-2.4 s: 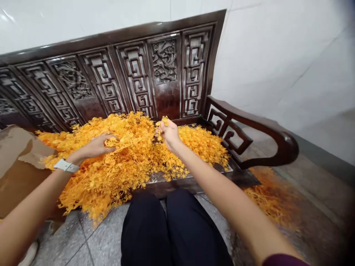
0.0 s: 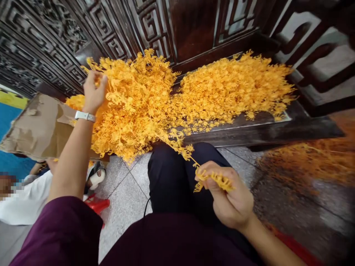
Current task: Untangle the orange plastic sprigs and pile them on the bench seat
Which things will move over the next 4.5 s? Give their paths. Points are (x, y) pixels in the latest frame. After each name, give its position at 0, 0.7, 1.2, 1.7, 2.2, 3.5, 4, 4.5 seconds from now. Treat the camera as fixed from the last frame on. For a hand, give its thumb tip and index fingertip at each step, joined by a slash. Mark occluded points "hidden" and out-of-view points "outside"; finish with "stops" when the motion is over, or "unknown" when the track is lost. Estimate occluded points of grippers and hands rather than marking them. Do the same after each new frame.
branched orange plastic sprig: (180, 150) (211, 147) (216, 164) (202, 159) (216, 122) (181, 105) (185, 106) (191, 108)
left hand: (107, 77)/(103, 81) (151, 143)/(161, 138) unknown
right hand: (206, 178)/(203, 180) (283, 163)/(277, 163) (252, 230)/(232, 208) (200, 202)/(198, 194) (230, 176)/(239, 151) (198, 172)/(195, 165) (207, 143)/(214, 128) (225, 88)/(230, 96)

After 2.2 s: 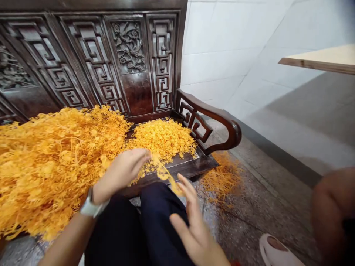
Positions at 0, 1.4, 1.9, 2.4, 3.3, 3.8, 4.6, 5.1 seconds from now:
branched orange plastic sprig: (158, 166) (134, 151) (137, 153) (141, 155) (151, 147) stops
left hand: (148, 157)/(149, 160) (143, 133)/(142, 134) unknown
right hand: (173, 215)/(173, 189) (151, 220)/(148, 212) (154, 186)/(159, 171) (160, 143)/(165, 147) (173, 132)/(174, 135) (194, 120)/(194, 123) (175, 133)/(169, 143) (176, 128)/(173, 132)

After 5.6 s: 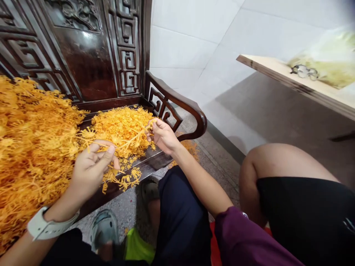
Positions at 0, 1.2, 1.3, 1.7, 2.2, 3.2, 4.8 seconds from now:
branched orange plastic sprig: (119, 154) (96, 165) (48, 152) (86, 158) (101, 156) (101, 165) (105, 151)
small orange plastic floret: hidden (169, 137) (197, 128) hidden hidden hidden hidden
left hand: (116, 149)/(114, 150) (69, 149)/(53, 145) (42, 147)/(14, 143) (61, 143)/(54, 148) (81, 143)/(77, 145) (68, 151)/(50, 146) unknown
right hand: (150, 124)/(152, 127) (162, 140)/(160, 138) (172, 128)/(171, 130) (139, 124)/(143, 119) (121, 143)/(123, 143) (132, 164)/(137, 166) (130, 135)/(129, 134)

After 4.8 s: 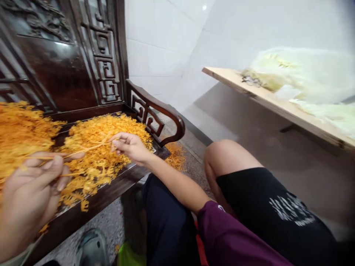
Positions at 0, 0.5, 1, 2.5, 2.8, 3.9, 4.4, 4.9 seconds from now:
branched orange plastic sprig: (83, 164) (53, 167) (78, 180) hidden (90, 192) (90, 171) (84, 177) (62, 201)
right hand: (109, 145)/(110, 144) (131, 129)/(129, 124) (94, 157)/(88, 150) (123, 123)/(122, 120) (112, 132)/(108, 132) (91, 167)/(94, 162) (84, 168)/(90, 163) (112, 136)/(116, 138)

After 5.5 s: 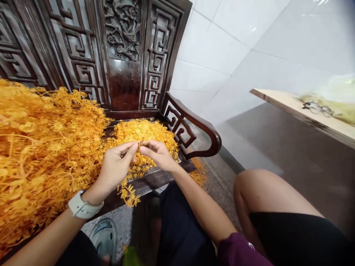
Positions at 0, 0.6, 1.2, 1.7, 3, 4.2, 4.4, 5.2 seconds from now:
branched orange plastic sprig: (132, 166) (123, 182) (115, 167) (133, 174) (137, 176) (124, 158) (122, 156) (140, 168)
left hand: (139, 144)/(139, 146) (132, 153)/(126, 158) (118, 135)/(122, 139) (142, 151)/(143, 149) (140, 167)/(129, 176) unknown
right hand: (142, 147)/(138, 146) (139, 157)/(139, 161) (151, 138)/(152, 131) (148, 142)/(148, 145) (135, 180)/(143, 173) (158, 140)/(161, 131) (156, 141)/(155, 135) (149, 160)/(146, 159)

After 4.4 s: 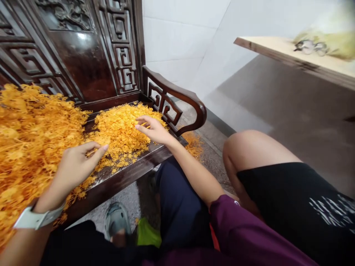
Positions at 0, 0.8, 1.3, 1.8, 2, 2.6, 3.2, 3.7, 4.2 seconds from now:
branched orange plastic sprig: (100, 150) (115, 159) (87, 164) (86, 176) (91, 173) (115, 148) (122, 151) (119, 171) (117, 179)
left hand: (109, 148)/(103, 156) (116, 151)/(106, 166) (84, 136)/(85, 154) (97, 135)/(100, 143) (107, 138)/(108, 146) (126, 147)/(122, 157) (123, 147)/(118, 157) (121, 150)/(113, 160) (116, 141)/(114, 150)
right hand: (135, 127)/(135, 121) (120, 149)/(122, 148) (125, 137)/(125, 133) (128, 126)/(126, 127) (121, 132)/(119, 137) (115, 136)/(124, 142) (115, 136)/(123, 143) (114, 138)/(122, 146) (134, 115)/(133, 118)

